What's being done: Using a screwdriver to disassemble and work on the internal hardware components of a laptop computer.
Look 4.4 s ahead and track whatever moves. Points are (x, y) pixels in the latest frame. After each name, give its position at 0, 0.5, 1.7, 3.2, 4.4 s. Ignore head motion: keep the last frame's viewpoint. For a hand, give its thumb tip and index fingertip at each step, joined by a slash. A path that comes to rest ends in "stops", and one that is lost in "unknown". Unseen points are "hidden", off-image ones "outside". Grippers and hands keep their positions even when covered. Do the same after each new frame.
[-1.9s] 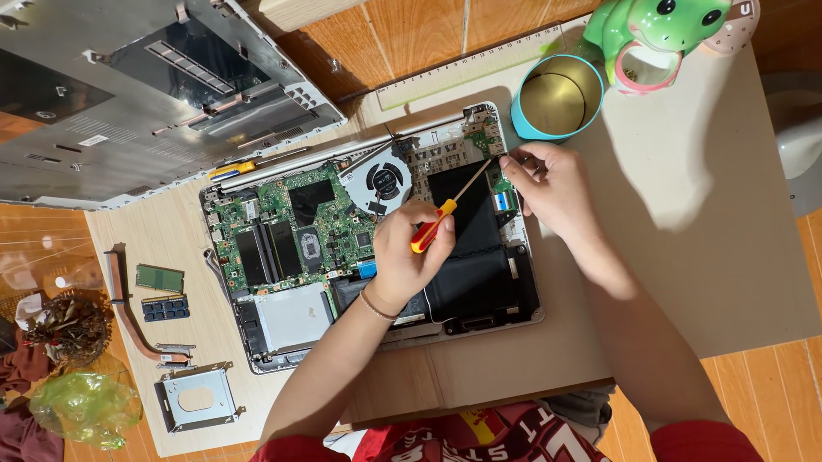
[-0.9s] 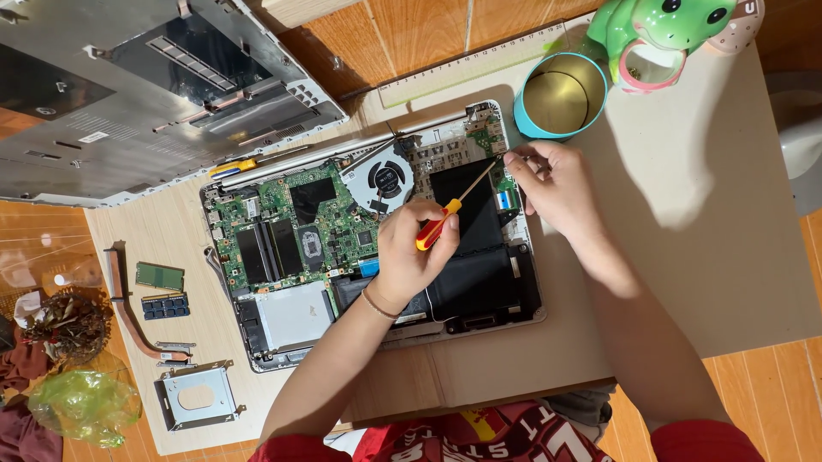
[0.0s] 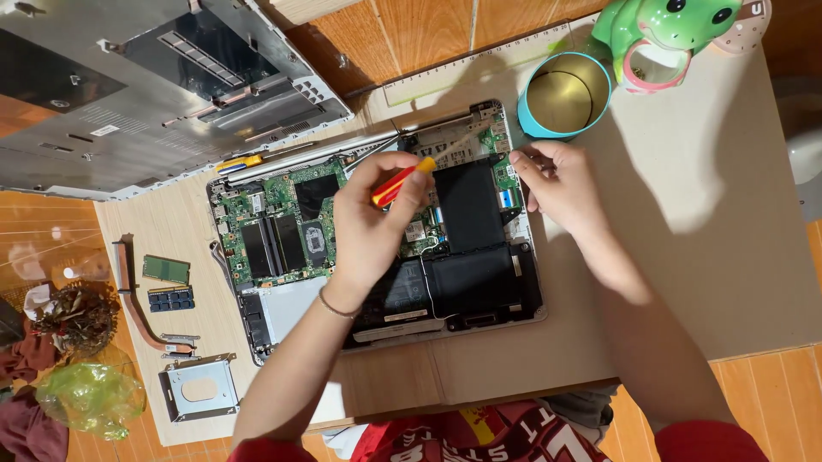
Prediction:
red and yellow screwdriver: (423, 168) (461, 157) (456, 158) hidden hidden
left hand: (420, 177)/(417, 167) (481, 149)/(464, 147) (476, 149)/(461, 147) (517, 156)/(532, 147) (525, 135)/(496, 119)

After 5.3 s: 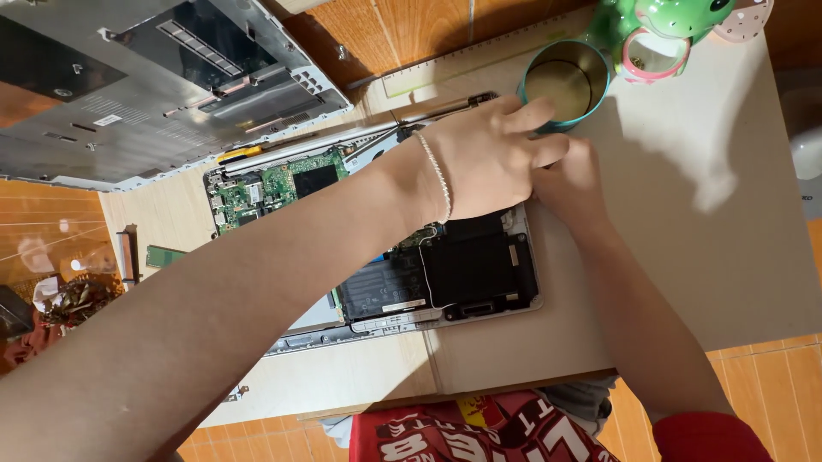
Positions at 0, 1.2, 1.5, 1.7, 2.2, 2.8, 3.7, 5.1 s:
red and yellow screwdriver: hidden (398, 193) (421, 173) (439, 156) hidden hidden hidden (465, 124)
left hand: (495, 189)/(495, 186) (390, 209)/(390, 184) (434, 171)/(423, 166) (462, 148)/(441, 150) (506, 134)/(469, 148) (512, 161)/(523, 151) (508, 157)/(509, 144) (456, 138)/(464, 110)
right hand: (520, 157)/(530, 161) (504, 161)/(494, 150) (506, 157)/(514, 133) (507, 159)/(511, 139) (506, 159)/(509, 138) (493, 170)/(516, 156) (461, 219)/(476, 202) (568, 131)/(578, 126)

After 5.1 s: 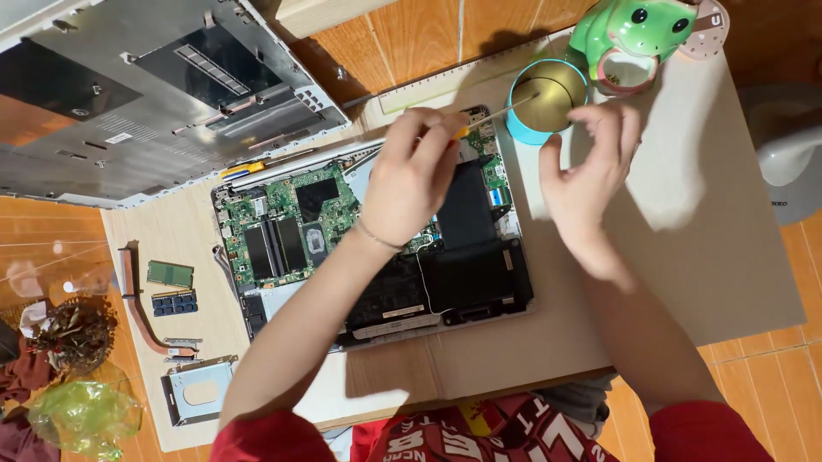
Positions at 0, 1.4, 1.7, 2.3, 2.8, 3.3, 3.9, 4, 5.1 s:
red and yellow screwdriver: (462, 131) (451, 240) (476, 228) (474, 224) (429, 180) (421, 173) (419, 174) (419, 174) (407, 164)
teal tin cup with gold interior: (546, 101) (524, 134) (518, 138) (515, 140) (546, 91) stops
left hand: (455, 144)/(461, 118) (460, 262)/(436, 240) (487, 249)/(465, 225) (480, 243)/(459, 225) (413, 181)/(415, 182) (408, 168)/(411, 173) (403, 166)/(409, 173) (402, 166)/(408, 173) (406, 165)/(401, 166)
right hand: (555, 139)/(563, 134) (508, 180)/(550, 171) (502, 182)/(550, 174) (493, 185)/(543, 170) (519, 130)/(564, 122) (522, 141)/(568, 100) (540, 150)/(529, 135) (538, 152)/(516, 144) (527, 152)/(513, 138)

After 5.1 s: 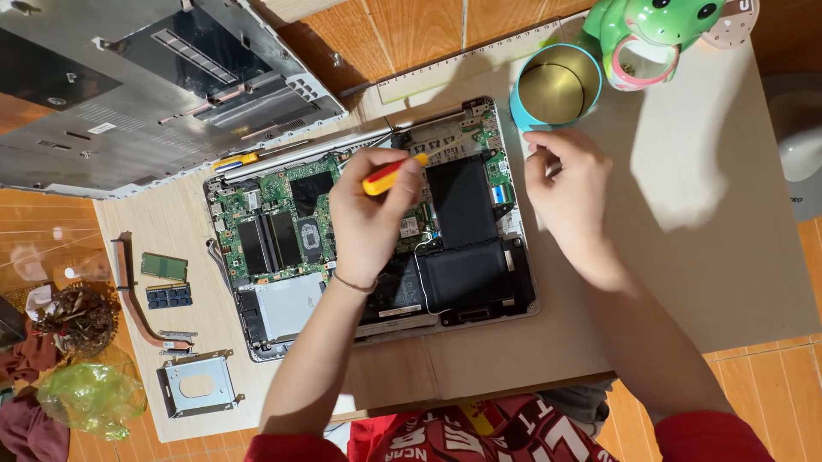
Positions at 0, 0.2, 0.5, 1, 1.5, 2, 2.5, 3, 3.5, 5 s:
red and yellow screwdriver: (414, 163) (429, 165) (446, 161) (448, 156) hidden hidden hidden hidden hidden hidden
left hand: (413, 165)/(407, 164) (448, 158)/(430, 158) (470, 152)/(450, 148) (472, 145)/(449, 145) (506, 124)/(478, 119) (516, 161)/(515, 156) (524, 140)/(521, 139) (528, 156)/(569, 124) (535, 129)/(542, 80) (520, 129)/(523, 69)
right hand: (542, 149)/(527, 135) (519, 158)/(519, 144) (514, 152)/(515, 145) (501, 150)/(508, 146) (503, 151)/(509, 149) (509, 157)/(521, 160) (513, 152)/(531, 154) (515, 147)/(550, 133) (518, 147)/(532, 151) (509, 155)/(524, 152)

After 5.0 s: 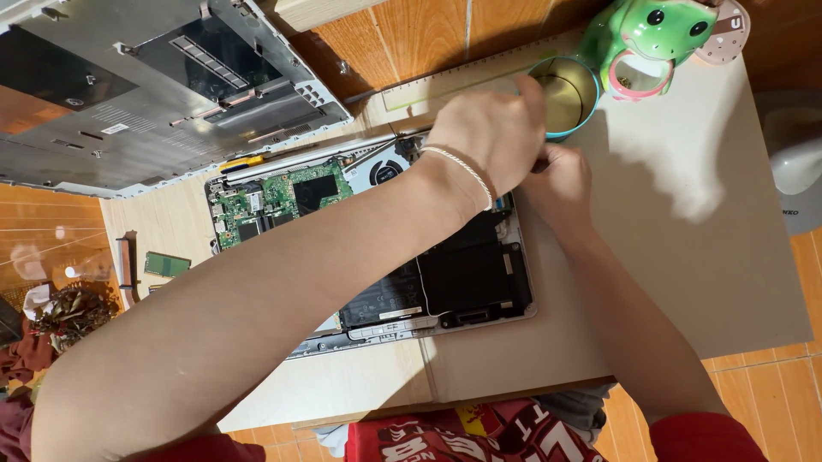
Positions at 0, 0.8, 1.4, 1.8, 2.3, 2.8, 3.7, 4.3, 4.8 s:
red and yellow screwdriver: hidden hidden hidden hidden hidden hidden (289, 330) (266, 393) (309, 317)
opened laptop with exposed motherboard: (372, 234) (372, 234) (372, 234) (372, 234) (372, 234) (372, 234) (371, 231) (356, 269) (365, 256)
left hand: (517, 139)/(520, 82) (501, 175)/(519, 165) (516, 153)/(514, 151) (472, 176)/(479, 170) (524, 162)/(525, 152) (468, 183)/(472, 170) (283, 338)/(268, 312) (259, 390)/(253, 361) (310, 337)/(299, 305)
right hand: (506, 164)/(520, 161) (516, 161)/(531, 162) (510, 160)/(530, 170) (512, 157)/(520, 154) (509, 163)/(530, 144) (522, 163)/(531, 167) (510, 281)/(528, 255) (488, 320)/(513, 296) (385, 317)/(378, 281)

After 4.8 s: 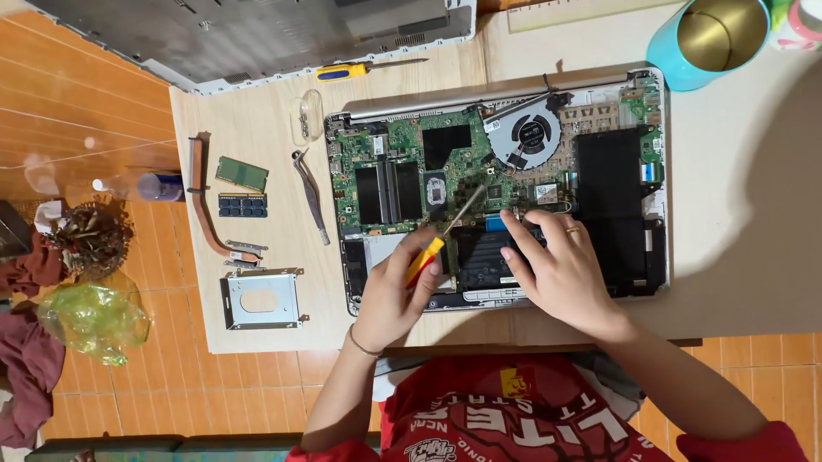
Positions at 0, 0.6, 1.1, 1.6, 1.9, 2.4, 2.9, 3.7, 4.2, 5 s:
red and yellow screwdriver: (437, 244) (444, 266) (445, 265) (453, 266) (447, 273) (503, 283) (506, 270) (398, 258) (422, 235) (440, 227)
left hand: (436, 264)/(426, 229) (442, 278)/(435, 263) (446, 276)/(438, 263) (457, 274)/(449, 262) (451, 283)/(439, 271) (491, 286)/(494, 260) (495, 270)/(497, 253) (399, 260)/(395, 245) (418, 242)/(418, 234) (442, 234)/(441, 216)
right hand: (505, 253)/(506, 214) (506, 246)/(505, 213) (513, 241)/(504, 211) (508, 224)/(510, 214) (506, 214)/(515, 207) (527, 248)/(518, 224) (515, 259)/(511, 222) stops

